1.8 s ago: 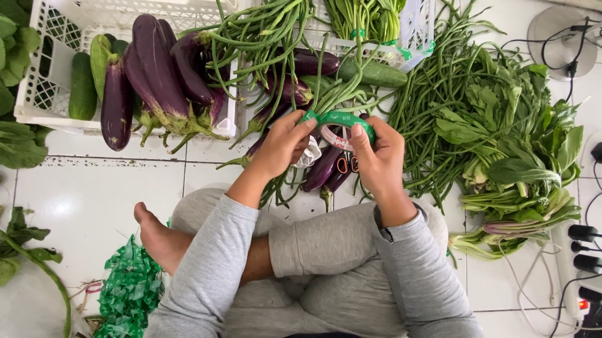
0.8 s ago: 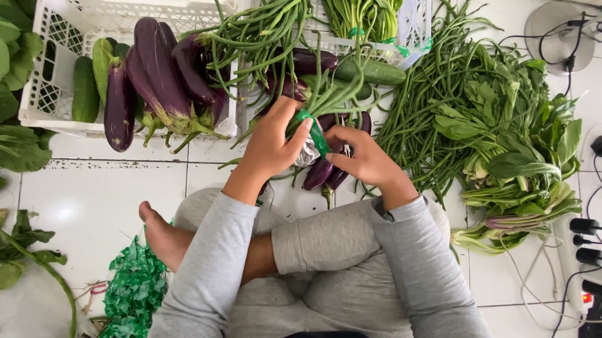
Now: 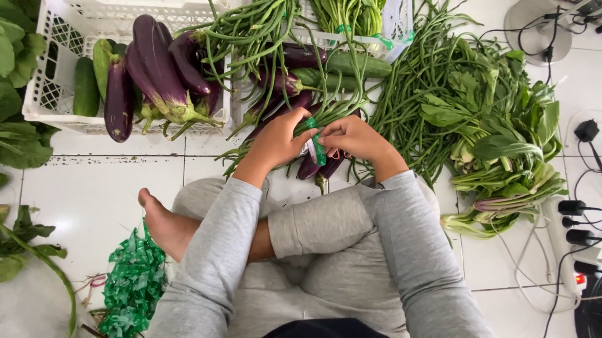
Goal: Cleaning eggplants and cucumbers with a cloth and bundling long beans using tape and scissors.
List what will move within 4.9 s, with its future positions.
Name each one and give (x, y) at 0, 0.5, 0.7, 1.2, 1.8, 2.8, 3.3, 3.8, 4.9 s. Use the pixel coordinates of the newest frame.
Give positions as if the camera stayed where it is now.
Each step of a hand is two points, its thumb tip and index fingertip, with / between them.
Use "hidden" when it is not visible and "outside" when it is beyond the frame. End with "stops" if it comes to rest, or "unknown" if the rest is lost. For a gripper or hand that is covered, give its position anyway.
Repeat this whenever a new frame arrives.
green tape roll: (317, 150) (318, 153) (314, 149) (317, 154) (314, 149) (310, 155) (309, 159) (308, 160) (302, 162)
bundle of long beans: (309, 124) (310, 128) (310, 127) (310, 129) (307, 125) (308, 132) (308, 134) stops
orange-handled scissors: (340, 153) (340, 153) (340, 153) (339, 147) (354, 147) (356, 147) (348, 143) (345, 142) (369, 150)
left hand: (311, 130)/(309, 118) (314, 139)/(312, 123) (318, 148)/(311, 122) (320, 151)/(310, 125) (318, 146)/(309, 121) (313, 152)/(312, 125) (314, 157)/(314, 130) (314, 161)/(314, 135) (310, 164)/(312, 135)
right hand: (323, 141)/(320, 144) (324, 143)/(321, 142) (329, 145)/(321, 137) (346, 148)/(352, 147) (358, 152)/(372, 153) (368, 156)/(373, 146) (359, 149)/(359, 142) (356, 148)/(354, 142) (377, 166)/(382, 157)

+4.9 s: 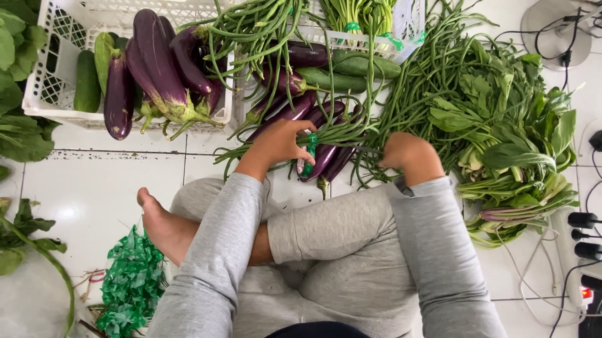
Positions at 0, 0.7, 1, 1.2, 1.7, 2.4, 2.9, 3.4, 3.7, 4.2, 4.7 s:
green tape roll: (306, 162) (303, 163) (308, 163) (327, 159) (327, 161) (329, 159) (320, 149) (317, 151) (323, 127) (332, 108) (325, 107)
bundle of long beans: (311, 139) (311, 137) (311, 134) (303, 118) (302, 47) outside outside outside outside stops
orange-handled scissors: (374, 152) (353, 175) stops
left hand: (313, 165)/(316, 135) (312, 159)/(316, 136) (319, 147)/(314, 131) (309, 121)/(300, 116) (318, 44)/(317, 71) outside outside outside (298, 11)/outside (323, 114)/(323, 102) (315, 104)/(312, 102)
right hand: (382, 168)/(388, 160) (307, 170)/(316, 174) (313, 179)/(320, 178) (330, 179)/(338, 176) (335, 182)/(343, 181) (338, 183)/(341, 183) (329, 176)/(335, 174) (323, 172)/(328, 170) (330, 145)/(324, 145) (333, 134)/(337, 134) (327, 126)/(326, 127)

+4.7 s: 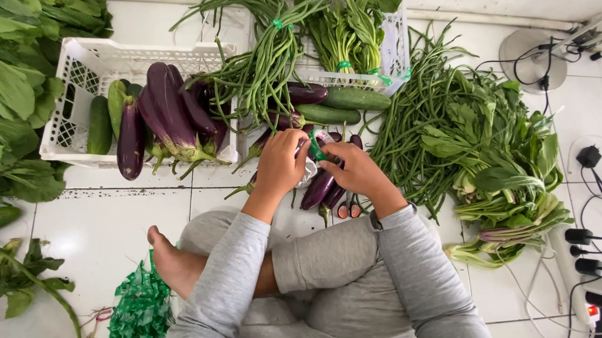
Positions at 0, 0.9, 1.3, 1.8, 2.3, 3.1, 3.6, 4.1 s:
green tape roll: (320, 146) (322, 141) (334, 134) (357, 124) (347, 141) (367, 147) stops
white cloth: (307, 171) (307, 171) (307, 171) (309, 169) (321, 163) (327, 164) (315, 164) (315, 163)
bunch of leafy greens with pinkish stems: (522, 233) (522, 233) (522, 233) (522, 233) (522, 233) (522, 233) (511, 225) (502, 229)
left hand: (311, 141)/(307, 139) (306, 139)/(305, 140) (313, 147)/(317, 141) (305, 176)/(309, 153) (316, 165)/(317, 157) (339, 180)/(323, 169) (321, 184)/(311, 182) (317, 183)/(308, 182)
right hand: (323, 160)/(322, 162) (323, 158)/(322, 154) (332, 152)/(332, 144) (353, 142)/(352, 135) (344, 149)/(342, 143) (465, 156)/(469, 149) (487, 229)/(521, 239) (464, 220)/(481, 231)

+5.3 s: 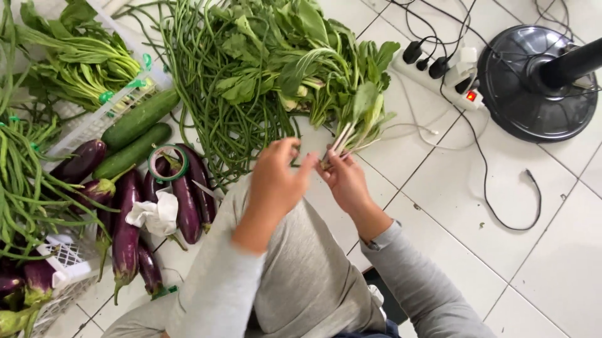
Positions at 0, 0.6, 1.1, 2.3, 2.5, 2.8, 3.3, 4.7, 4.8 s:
bunch of leafy greens with pinkish stems: (357, 120) (290, 87) (290, 83) (294, 87) (290, 87) (289, 84) (289, 86) (268, 89) (267, 89)
left hand: (314, 155)/(297, 146) (303, 132)/(301, 134) (302, 130)/(295, 138) (304, 131)/(298, 136) (302, 131)/(296, 137) (301, 130)/(296, 136) (302, 129)/(298, 134) (298, 129)/(288, 122) (303, 130)/(289, 122)
right hand: (333, 154)/(332, 150) (379, 138)/(375, 129) (399, 141)/(398, 134) (333, 138)/(322, 140) (320, 160)/(322, 169) (325, 118)/(344, 106) (338, 121)/(360, 109) (283, 152)/(284, 133) (282, 151)/(279, 130)

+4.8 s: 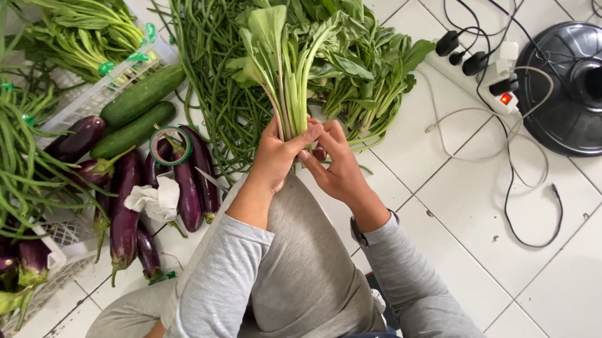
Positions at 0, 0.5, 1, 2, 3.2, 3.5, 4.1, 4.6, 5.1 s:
green tape roll: (170, 146) (170, 146) (170, 146) (170, 146) (194, 144) (167, 167) (155, 177) (152, 185) (156, 183)
bunch of leafy greens with pinkish stems: (287, 83) (262, 85) (96, 172) (106, 150) (108, 157) (88, 159) (91, 158) (96, 158) (96, 161)
left hand: (322, 129)/(307, 119) (288, 129)/(275, 118) (166, 187)/(151, 189) (122, 193)/(120, 178) (156, 178)/(155, 178) (144, 180)/(136, 176) (140, 186)/(136, 178) (142, 190)/(137, 186) (137, 192)/(135, 190)
right hand: (300, 151)/(297, 128) (312, 152)/(303, 119) (212, 162)/(212, 151) (111, 157)/(117, 160) (203, 151)/(212, 143) (181, 168)/(180, 168) (160, 182)/(162, 181) (154, 190)/(144, 178) (154, 184)/(159, 182)

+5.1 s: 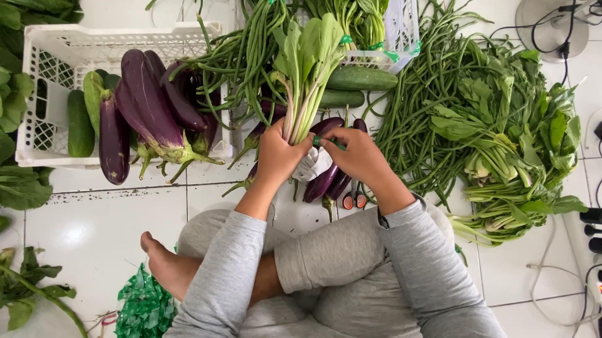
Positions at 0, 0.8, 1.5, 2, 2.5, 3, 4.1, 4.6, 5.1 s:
green tape roll: (330, 144) (334, 148) (329, 152) (329, 162) (329, 154) (331, 149) (320, 142) stops
bunch of leafy greens with pinkish stems: (305, 91) (323, 97) (328, 96) (333, 96) (334, 97) (333, 94) (317, 83) (317, 83) (316, 91)
left hand: (308, 137)/(304, 132) (308, 149)/(303, 138) (304, 146)/(303, 140) (303, 144)/(304, 133) (302, 142)/(305, 133) (312, 153)/(312, 125) (288, 119)/(307, 124) (292, 118)/(300, 115) (288, 119)/(304, 132)
right hand: (326, 143)/(322, 142) (320, 144)/(319, 153) (315, 140)/(318, 153) (317, 138)/(320, 154) (318, 138)/(321, 153) (317, 136)/(321, 146) (315, 141)/(320, 131) (314, 145)/(319, 140) (315, 140)/(318, 136)

